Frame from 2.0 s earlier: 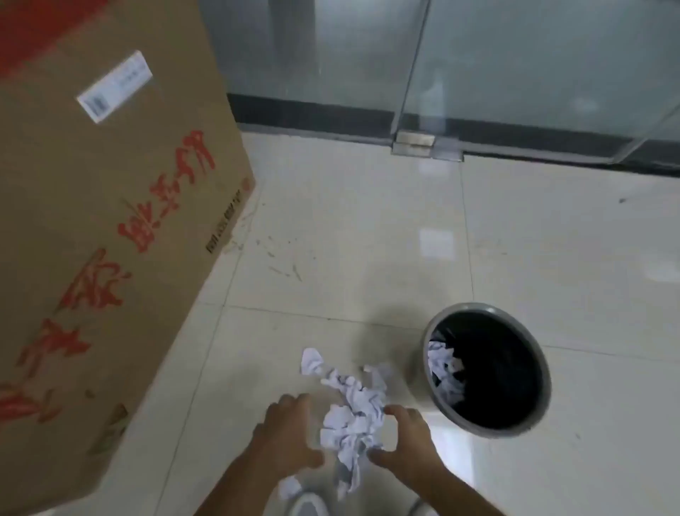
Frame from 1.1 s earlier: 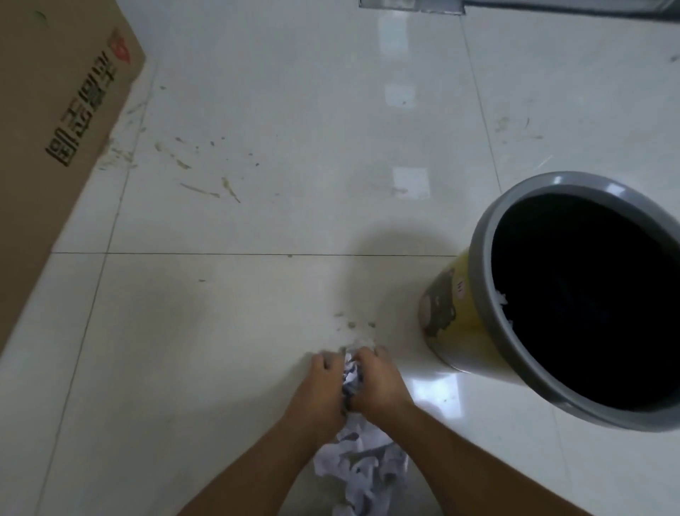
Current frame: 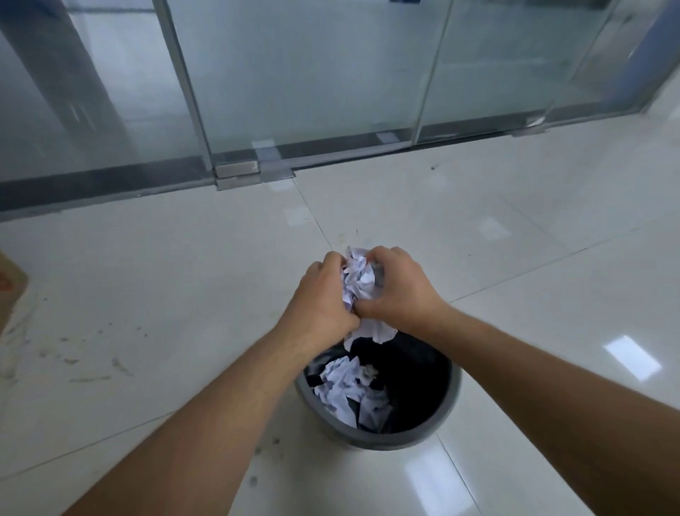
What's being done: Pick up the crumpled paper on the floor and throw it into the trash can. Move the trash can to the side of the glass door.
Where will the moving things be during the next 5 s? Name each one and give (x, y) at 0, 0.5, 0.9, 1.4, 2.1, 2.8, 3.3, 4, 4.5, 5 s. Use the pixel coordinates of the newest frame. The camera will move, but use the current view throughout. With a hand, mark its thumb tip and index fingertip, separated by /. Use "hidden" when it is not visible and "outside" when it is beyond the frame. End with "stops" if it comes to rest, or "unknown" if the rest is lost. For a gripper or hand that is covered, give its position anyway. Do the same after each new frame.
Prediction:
gray-rimmed yellow trash can: (379, 381) (379, 381) (379, 381) (379, 381) (379, 381) (379, 381) (379, 381) (379, 381) (377, 365) (350, 322)
bunch of crumpled white paper: (361, 287) (370, 381) (349, 383) (349, 383) (349, 383) (349, 383) (349, 383) hidden hidden hidden
bunch of crumpled white paper scraps: outside outside outside outside outside (277, 306) (362, 287) (349, 384) (348, 381) (320, 349)
left hand: (353, 320)/(347, 276) (358, 394)/(346, 304) outside/(172, 515) outside outside (270, 328)/(264, 274) (356, 312)/(352, 251) (302, 324)/(276, 299) (308, 347)/(295, 309) (248, 302)/(240, 259)
right hand: (350, 305)/(360, 273) (374, 394)/(373, 288) outside/(178, 480) outside outside (269, 320)/(266, 295) (360, 299)/(353, 274) (415, 312)/(434, 268) (444, 342)/(435, 312) (439, 278)/(425, 249)

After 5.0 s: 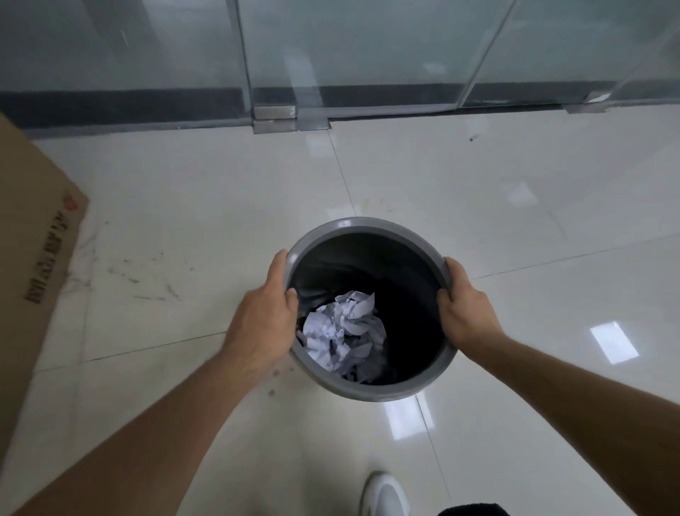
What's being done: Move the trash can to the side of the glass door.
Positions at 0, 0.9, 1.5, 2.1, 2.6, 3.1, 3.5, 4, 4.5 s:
gray-rimmed yellow trash can: (368, 310) hidden hidden hidden hidden hidden hidden hidden outside
bunch of crumpled white paper scraps: (344, 332) hidden hidden hidden hidden hidden hidden hidden outside

